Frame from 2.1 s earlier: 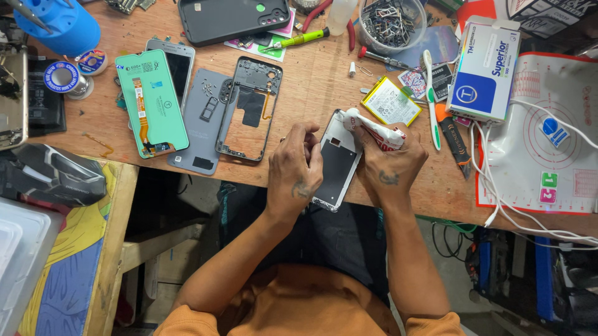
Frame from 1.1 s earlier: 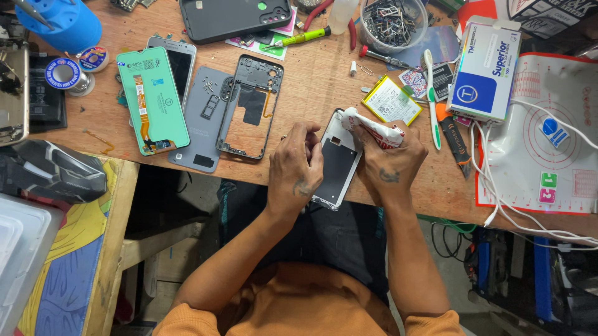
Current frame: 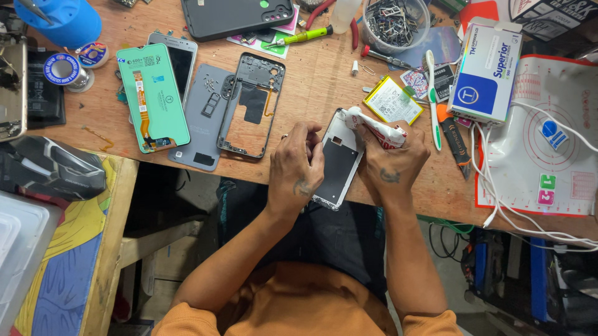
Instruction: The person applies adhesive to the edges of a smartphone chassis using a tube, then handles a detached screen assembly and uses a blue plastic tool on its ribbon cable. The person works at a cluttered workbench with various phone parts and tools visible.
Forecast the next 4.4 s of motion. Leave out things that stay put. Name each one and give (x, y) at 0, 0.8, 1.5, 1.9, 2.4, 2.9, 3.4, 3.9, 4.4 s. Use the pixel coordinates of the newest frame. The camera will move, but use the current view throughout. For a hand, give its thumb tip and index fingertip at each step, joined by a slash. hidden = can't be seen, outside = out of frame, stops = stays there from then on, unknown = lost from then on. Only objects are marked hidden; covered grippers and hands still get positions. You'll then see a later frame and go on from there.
white and red glue tube: (377, 128) (378, 128) (378, 131) (378, 131) (377, 134) (376, 136) (375, 137) (375, 139) (373, 143)
right hand: (361, 126)/(379, 122) (358, 126)/(374, 124) (358, 130)/(371, 128) (359, 131)/(372, 129) (357, 133)/(371, 135) (358, 136)/(370, 137) (358, 137)/(370, 137) (356, 137)/(369, 137) (352, 141)/(366, 143)

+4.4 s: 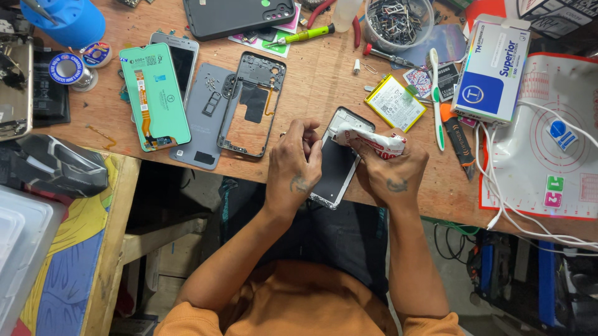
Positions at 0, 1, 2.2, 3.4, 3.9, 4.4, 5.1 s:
white and red glue tube: (374, 142) (381, 145) (389, 164) (351, 159) (348, 156) stops
silver and black phone chassis: (339, 158) (341, 158) (353, 154) stops
left hand: (320, 142)/(317, 127) (321, 139)/(319, 123) (331, 196)/(312, 113) (317, 193)/(292, 124) (317, 192)/(290, 125) stops
right hand: (353, 140)/(366, 141) (361, 144)/(372, 140) (370, 158)/(383, 160) (331, 181)/(332, 157) (331, 164)/(342, 159) stops

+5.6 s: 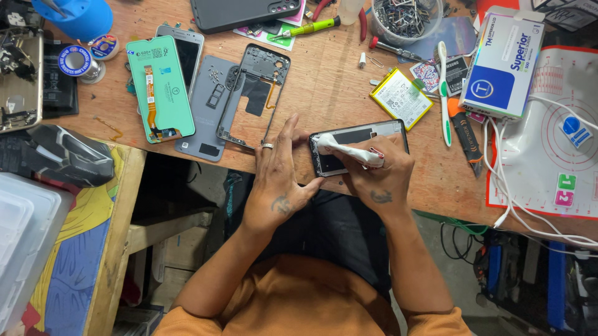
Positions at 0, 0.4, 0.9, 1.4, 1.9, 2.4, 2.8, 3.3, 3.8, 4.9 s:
white and red glue tube: (351, 152) (344, 159) (343, 157) (344, 156) (345, 155) (339, 159) (341, 159) (343, 160) (350, 158) (356, 157)
right hand: (342, 152)/(350, 147) (340, 157)/(341, 155) (339, 159)/(343, 156) (340, 162)/(344, 156) (343, 155)/(346, 154) (334, 167)/(343, 161) (334, 169)/(345, 161) (340, 164)/(347, 162) (348, 165)/(353, 160) (356, 164)/(360, 163)

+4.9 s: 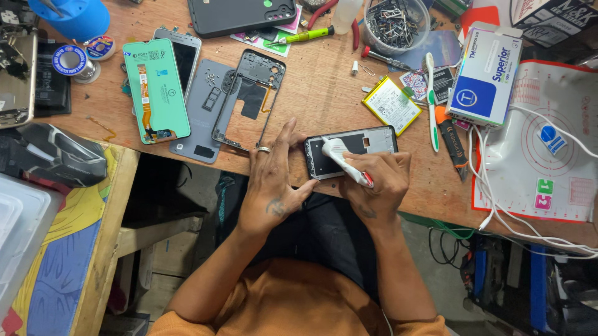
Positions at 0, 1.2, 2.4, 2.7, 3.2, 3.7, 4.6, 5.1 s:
white and red glue tube: (347, 162) (359, 161) (360, 161) (365, 160) (368, 159) (373, 160) (377, 159) (381, 159)
right hand: (346, 169)/(350, 168) (356, 159)/(356, 156) (354, 157)/(357, 158) (360, 156)/(364, 161) (360, 157)/(363, 158) (365, 158)/(366, 156) (369, 158)/(371, 157) (372, 154)/(376, 155)

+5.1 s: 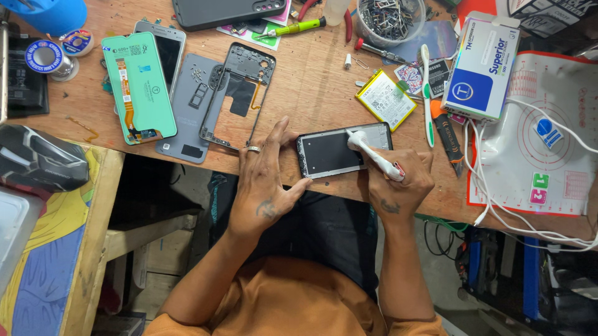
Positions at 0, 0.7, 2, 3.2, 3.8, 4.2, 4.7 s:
white and red glue tube: (376, 156) (375, 155) (377, 155) (380, 155) (383, 155) (384, 154) (411, 161)
left hand: (308, 185)/(280, 118) (309, 184)/(281, 117) (309, 185)/(280, 118) (309, 185)/(281, 117) (309, 185)/(281, 117) (308, 184)/(281, 117) (321, 196)/(292, 116)
right hand: (367, 151)/(370, 152) (365, 151)/(369, 154) (368, 151)/(374, 155) (375, 155)/(375, 151) (375, 153)/(381, 152) (374, 152)/(380, 151) (392, 152)/(407, 168)

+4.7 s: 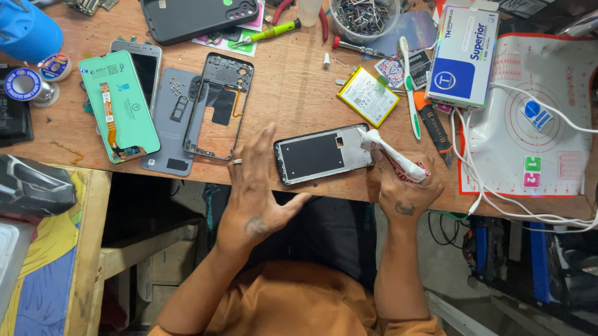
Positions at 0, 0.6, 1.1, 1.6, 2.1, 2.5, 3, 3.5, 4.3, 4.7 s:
white and red glue tube: (396, 157) (376, 152) (374, 152) (373, 152) (427, 156) (430, 157) (424, 158) (427, 152) (398, 134) (381, 93)
left hand: (308, 200)/(269, 123) (330, 181)/(320, 113) (329, 180)/(317, 114) (327, 179)/(317, 116) (326, 181)/(311, 115) (324, 180)/(312, 111) (318, 187)/(316, 112) (285, 126)/(283, 95) (339, 58)/(320, 47) (324, 58)/(321, 54)
right hand: (376, 149)/(393, 164) (361, 149)/(375, 153) (359, 149)/(373, 152) (358, 150)/(371, 152) (407, 145)/(422, 155) (412, 151)/(431, 161) (411, 157)/(429, 151) (442, 162)/(438, 140) (405, 151)/(412, 131) (381, 108)/(382, 88)

